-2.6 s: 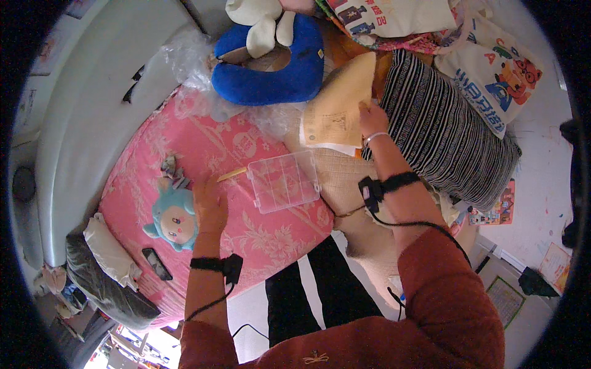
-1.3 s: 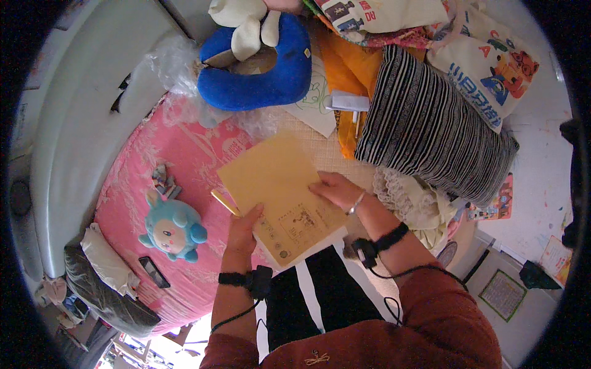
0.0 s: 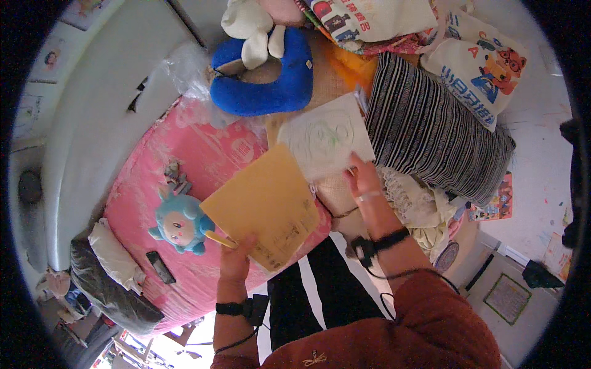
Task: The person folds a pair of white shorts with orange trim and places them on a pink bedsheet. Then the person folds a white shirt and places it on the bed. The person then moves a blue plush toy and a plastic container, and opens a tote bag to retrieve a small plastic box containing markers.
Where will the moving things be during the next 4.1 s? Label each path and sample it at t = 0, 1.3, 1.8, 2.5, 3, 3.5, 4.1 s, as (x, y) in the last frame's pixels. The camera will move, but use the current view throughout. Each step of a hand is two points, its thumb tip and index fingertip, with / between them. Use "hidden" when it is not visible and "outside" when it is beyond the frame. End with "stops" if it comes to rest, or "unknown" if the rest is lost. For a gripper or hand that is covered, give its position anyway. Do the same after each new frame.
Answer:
tan paper notebook: (263, 207) (375, 248) (454, 254) (475, 227) (484, 213) stops
yellow marker: (220, 239) (305, 236) (395, 239) (441, 235) (455, 238) (447, 236) (370, 252)
left hand: (252, 235)/(247, 220) (319, 259)/(311, 241) (396, 259)/(386, 256) (438, 250)/(428, 252) (454, 250)/(444, 253) (445, 244)/(437, 253) (374, 247)/(385, 243)
right hand: (353, 151)/(353, 149) (405, 264)/(407, 246) (459, 270)/(458, 267) (485, 234)/(483, 233) (467, 229)/(466, 229) (445, 225)/(438, 225) (380, 223)/(368, 225)

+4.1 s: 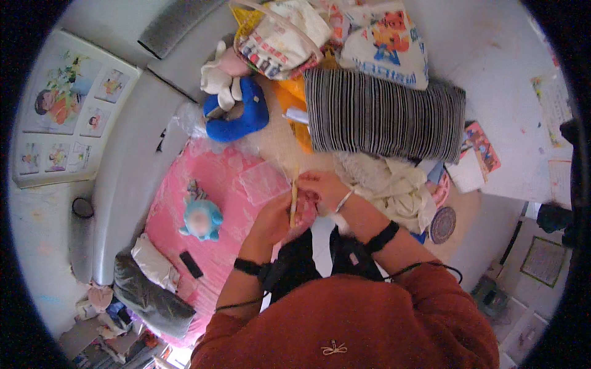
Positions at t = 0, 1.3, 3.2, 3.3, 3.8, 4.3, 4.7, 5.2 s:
yellow marker: (295, 197) (370, 43) (399, 113) (399, 113) hidden hidden hidden hidden
white and orange plastic bag: (336, 18) (336, 18) (336, 18) (336, 18) outside outside (339, 13) outside
left hand: (289, 190)/(303, 190) (275, 183)/(285, 184) (315, 106)/(313, 106) (323, 100)/(321, 100) outside (349, 60)/(350, 62) (353, 86)/(347, 92) (326, 27)/(316, 12)
right hand: (297, 178)/(294, 182) (365, 29)/(363, 34) (387, 120)/(404, 114) (387, 120)/(404, 114) (385, 123)/(401, 114) stops

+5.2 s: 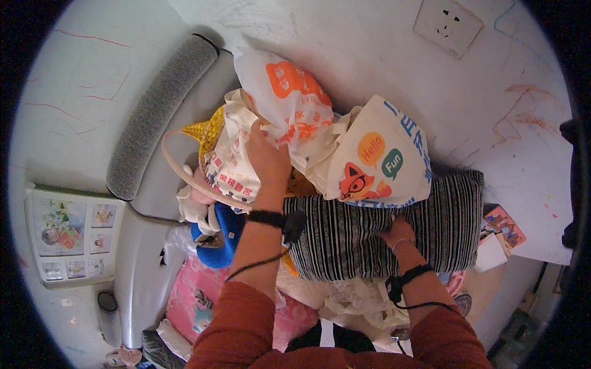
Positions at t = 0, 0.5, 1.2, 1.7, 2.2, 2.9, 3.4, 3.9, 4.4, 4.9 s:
white and orange plastic bag: (286, 97) (280, 94) (265, 92) stops
cream tote bag with red lettering: (235, 152) (235, 152) (249, 144) (250, 169) (253, 179) (256, 183) stops
folded white paper: (280, 241) (280, 241) (280, 241) (280, 241) (280, 241) (280, 241) (280, 241) (273, 246) (279, 251) (275, 254)
left hand: (285, 142)/(267, 124) (235, 56)/(244, 55) (254, 163)/(259, 151) (217, 205)/(218, 197) (223, 231)/(217, 212) (233, 243)/(216, 219) (290, 251)/(291, 251) (287, 242)/(287, 240) (293, 255)/(291, 254) (292, 258)/(291, 259)
right hand: (379, 236)/(400, 216) (379, 234)/(400, 220) (379, 234)/(400, 218) (381, 231)/(400, 214) (367, 217)/(366, 222) (367, 231)/(382, 217) (388, 231)/(399, 217) (388, 233)/(400, 217) (389, 230)/(401, 215) (394, 231)/(402, 212)

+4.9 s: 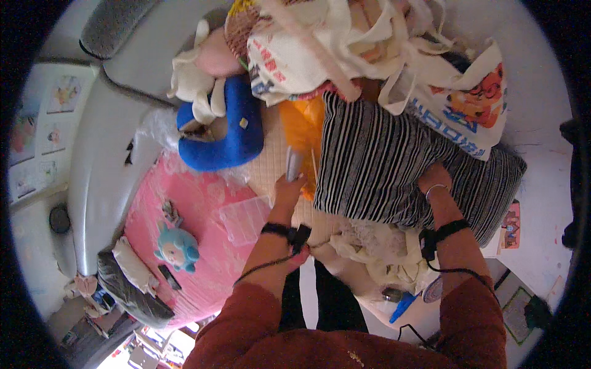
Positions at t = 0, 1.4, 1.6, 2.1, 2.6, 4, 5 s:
cream tote bag with red lettering: (319, 51) (313, 34) (309, 15) hidden hidden (302, 217) (281, 230)
folded white paper: (294, 164) (211, 305) (203, 309) (196, 314) (185, 317) (289, 278) (266, 357)
clear plastic marker case with handle: (354, 31) (354, 31) (354, 31) (354, 31) (354, 31) (354, 31) (318, 173)
left hand: (305, 175)/(300, 176) (240, 303)/(240, 295) (233, 305)/(233, 298) (229, 305)/(230, 296) (220, 303)/(221, 294) (301, 264)/(300, 239) (294, 319)/(291, 306)
right hand: (425, 179)/(437, 163) (391, 25)/(392, 34) outside unknown

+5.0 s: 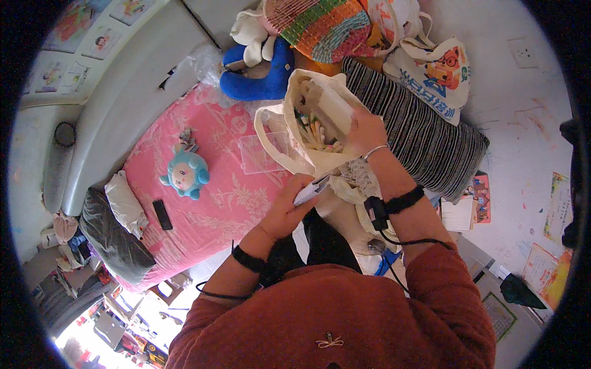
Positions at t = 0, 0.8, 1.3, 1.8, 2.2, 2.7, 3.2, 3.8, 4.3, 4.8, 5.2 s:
cream tote bag with red lettering: (316, 122) (323, 120) (312, 121) (311, 117) (310, 116) (307, 116) (303, 115) (316, 118) (303, 108) stops
folded white paper: (311, 190) (306, 188) (314, 183) (313, 178) (313, 178) (311, 175) (293, 159) (283, 93) (345, 85) (342, 110) (359, 129)
clear plastic marker case with handle: (334, 109) (349, 102) (351, 98) (362, 90) (372, 82) (380, 84) (386, 97) (393, 108) (401, 110) (400, 105) (399, 104)
dark green capped marker: hidden hidden hidden hidden (362, 129) (362, 129) (362, 129) (362, 129) (362, 129) (362, 129) (342, 117)
left hand: (315, 201)/(314, 187) (312, 198)/(312, 180) (320, 196)/(319, 174) (317, 191)/(318, 176) (318, 191)/(319, 176) (314, 189)/(315, 173) (300, 177)/(302, 163) (299, 117)/(298, 111) (354, 106)/(348, 93) (348, 123)/(344, 111) (360, 138)/(361, 124)
right hand: (353, 118)/(354, 114) (377, 120)/(376, 112) (388, 123)/(387, 109) (406, 117)/(405, 99) (423, 110)/(420, 92) (440, 117)/(440, 99) (448, 127)/(451, 115) (448, 148)/(449, 137) (452, 155)/(453, 142) (451, 145)/(451, 134) (447, 143)/(445, 132)

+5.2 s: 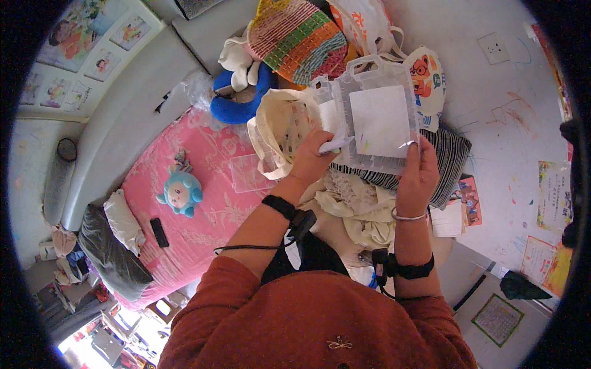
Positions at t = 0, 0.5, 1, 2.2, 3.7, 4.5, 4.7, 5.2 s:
cream tote bag with red lettering: (282, 129) (297, 130) (300, 132) (294, 137) (288, 145) (283, 144) (286, 144) (281, 148)
folded white paper: (334, 144) (275, 122) (266, 117) (265, 135) (251, 147) (253, 151) (254, 154) (257, 159)
clear plastic marker case with handle: (368, 116) (380, 119) (411, 112) (369, 119) (357, 122) stops
dark green capped marker: (314, 133) (292, 123) hidden hidden hidden hidden hidden hidden
left hand: (336, 152)/(335, 139) (297, 132)/(293, 126) (287, 129)/(283, 124) (279, 144)/(276, 149) (268, 156)/(271, 153) (261, 158)/(259, 151) (261, 161)/(260, 155) (263, 166)/(264, 162)
right hand: (414, 147)/(412, 137) (436, 149)/(436, 139) (487, 170)/(488, 159) (414, 152)/(420, 145) (292, 192)/(290, 190) (284, 166)/(282, 159) (292, 168)/(289, 158) (275, 168)/(275, 159)

